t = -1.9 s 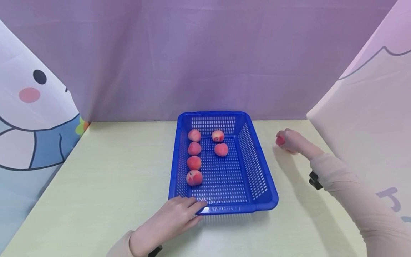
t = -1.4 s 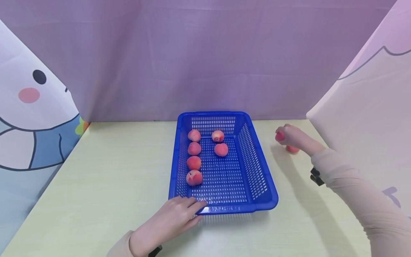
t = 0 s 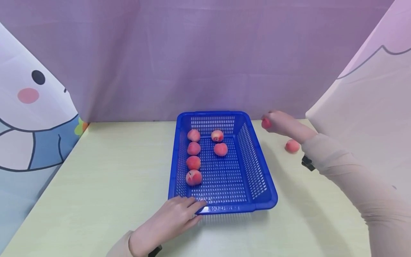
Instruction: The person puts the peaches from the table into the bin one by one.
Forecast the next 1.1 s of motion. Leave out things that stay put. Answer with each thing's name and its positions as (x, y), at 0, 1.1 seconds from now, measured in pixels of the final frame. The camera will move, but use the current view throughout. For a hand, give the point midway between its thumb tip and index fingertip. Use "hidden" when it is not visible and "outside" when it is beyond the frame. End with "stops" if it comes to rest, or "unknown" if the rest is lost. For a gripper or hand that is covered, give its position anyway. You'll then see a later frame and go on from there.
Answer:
pink peach: (267, 124) (247, 120)
right hand: (265, 125) (244, 121)

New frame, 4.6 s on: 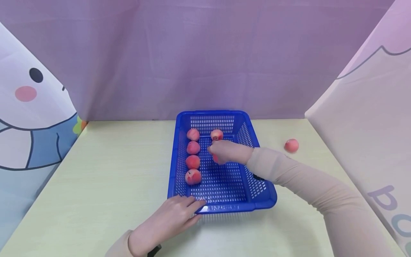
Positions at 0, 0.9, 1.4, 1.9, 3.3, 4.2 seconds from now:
right hand: (213, 157) (213, 161) (214, 164) (212, 165) (212, 162) (216, 149)

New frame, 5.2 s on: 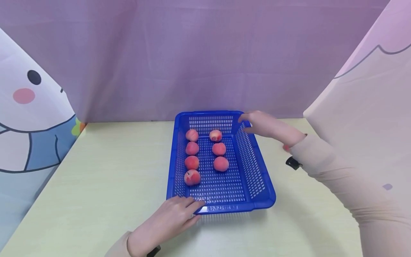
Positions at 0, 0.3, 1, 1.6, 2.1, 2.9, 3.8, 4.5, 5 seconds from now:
right hand: (240, 127) (249, 124) (261, 123) (271, 127) (278, 131) (285, 138) (285, 142) stops

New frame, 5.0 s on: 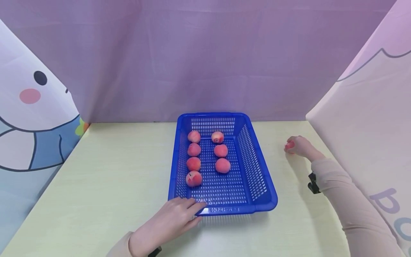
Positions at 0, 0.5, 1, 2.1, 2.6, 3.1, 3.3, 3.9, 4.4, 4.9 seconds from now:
pink peach: (292, 147) (293, 144) (292, 137) (281, 129) (270, 130) (262, 131) (260, 131) (249, 136) (236, 143) (229, 152)
right hand: (286, 147) (289, 143) (289, 138) (277, 130) (267, 131) (259, 132) (255, 132) (245, 137) (234, 146) (224, 156)

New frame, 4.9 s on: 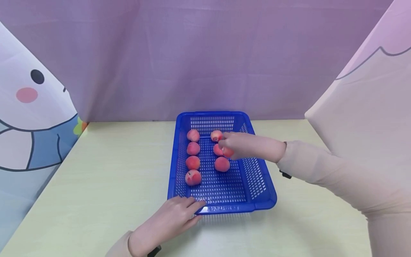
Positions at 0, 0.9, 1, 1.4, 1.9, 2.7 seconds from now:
pink peach: (228, 151) (220, 166) (219, 169) (220, 172) (220, 177) hidden
right hand: (223, 155) (214, 168) (213, 172) (213, 176) (205, 176) unknown

